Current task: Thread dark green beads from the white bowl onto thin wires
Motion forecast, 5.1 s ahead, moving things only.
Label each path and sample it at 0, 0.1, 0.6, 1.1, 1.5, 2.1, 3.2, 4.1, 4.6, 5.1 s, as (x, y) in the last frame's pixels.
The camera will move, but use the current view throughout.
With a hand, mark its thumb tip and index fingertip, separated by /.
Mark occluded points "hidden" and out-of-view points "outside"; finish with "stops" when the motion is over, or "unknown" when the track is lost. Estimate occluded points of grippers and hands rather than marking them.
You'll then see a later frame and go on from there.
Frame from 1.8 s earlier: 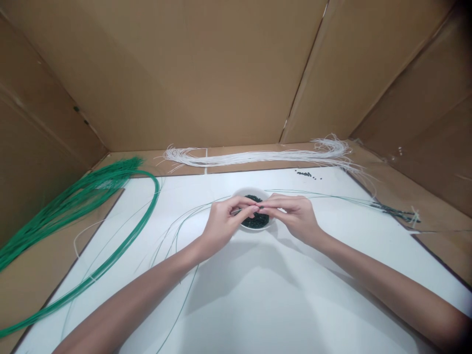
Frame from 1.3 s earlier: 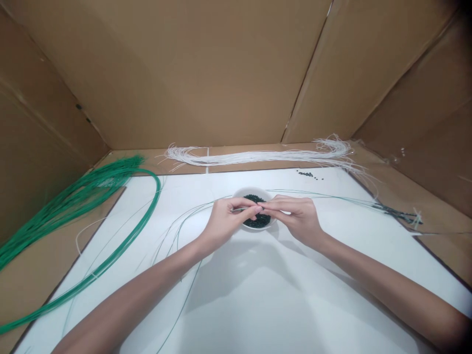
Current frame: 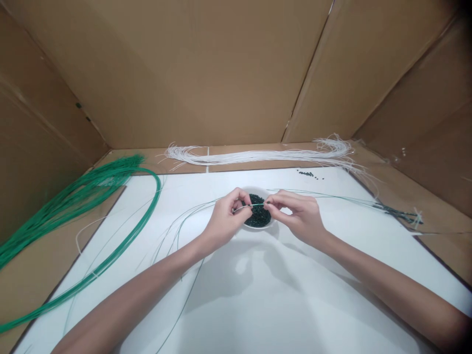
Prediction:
left hand: (252, 207)/(251, 207) (255, 207)/(255, 205) (257, 204)/(258, 208) (256, 204)/(257, 208) (257, 204)/(257, 207) (254, 202)/(254, 205) (252, 203)/(254, 205) (258, 207)/(261, 211) stops
right hand: (269, 206)/(267, 212) (269, 205)/(267, 211) (266, 205)/(266, 208) (267, 206)/(270, 211) (267, 205)/(268, 208) (267, 204)/(264, 206) stops

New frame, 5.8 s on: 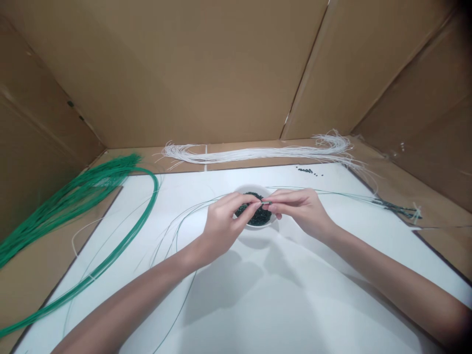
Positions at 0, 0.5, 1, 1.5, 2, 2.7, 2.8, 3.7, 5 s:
thin green wire: (260, 204) (261, 204) (261, 204) (255, 195) (237, 189) (241, 197) (241, 198) (245, 202) (246, 203)
left hand: (257, 205)/(260, 209) (257, 206)/(261, 210) (257, 206)/(260, 210) (250, 199)/(253, 201) (238, 192)/(238, 194) (237, 202)/(238, 201) (237, 202)/(239, 202) (241, 205)/(244, 204) (242, 206)/(244, 206)
right hand: (269, 209)/(263, 203) (270, 209)/(264, 203) (270, 209)/(271, 205) (268, 199)/(261, 202) (259, 205)/(248, 206) (258, 207)/(252, 208) (256, 206)/(250, 207) (256, 202)/(253, 201) (257, 203)/(257, 197)

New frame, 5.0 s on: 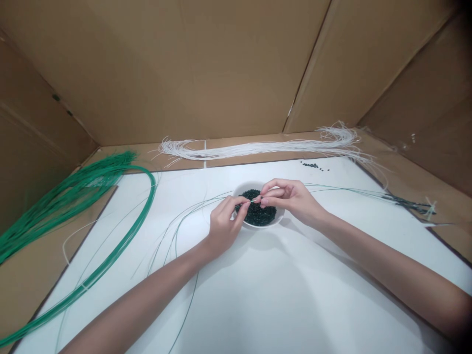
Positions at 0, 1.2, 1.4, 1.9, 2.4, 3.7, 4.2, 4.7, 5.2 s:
right hand: (263, 202)/(262, 195) (263, 205)/(260, 201) (262, 205)/(261, 202) (262, 204)/(260, 201) (264, 203)/(256, 186) (266, 204)/(261, 184) (265, 205)/(261, 185) (265, 205)/(260, 187) (262, 202)/(259, 204)

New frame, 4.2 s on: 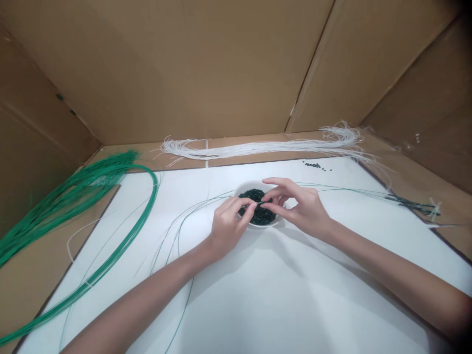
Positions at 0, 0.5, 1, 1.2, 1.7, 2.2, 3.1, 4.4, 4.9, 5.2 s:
right hand: (267, 205)/(263, 186) (267, 205)/(262, 187) (264, 202)/(261, 204) (263, 201)/(263, 204) (268, 199)/(266, 197) (270, 196)/(265, 192) (270, 199)/(266, 194) (268, 199)/(264, 196) (271, 199)/(269, 191) (274, 197)/(270, 190)

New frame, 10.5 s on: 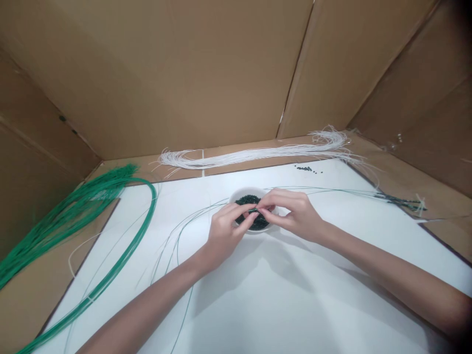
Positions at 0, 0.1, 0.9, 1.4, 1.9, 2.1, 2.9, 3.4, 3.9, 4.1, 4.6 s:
thin green wire: (253, 210) (253, 210) (244, 198) (233, 202) (243, 205) (244, 207) (240, 202) (239, 201) (241, 203) (244, 205) (245, 209)
left hand: (255, 215)/(257, 208) (254, 214)/(257, 208) (240, 204)/(244, 200) (232, 204)/(232, 194) (240, 208)/(240, 208) (241, 210)/(242, 209) (237, 206)/(237, 205) (236, 206)/(235, 204) (237, 207)/(237, 206) (239, 209)/(239, 208) (241, 212)/(242, 211)
right hand: (264, 210)/(259, 214) (264, 210)/(258, 214) (262, 212)/(255, 203) (256, 215)/(252, 219) (254, 205)/(250, 203) (255, 205)/(253, 202) (253, 217)/(246, 214) (252, 214)/(252, 218) (258, 208)/(253, 204) stops

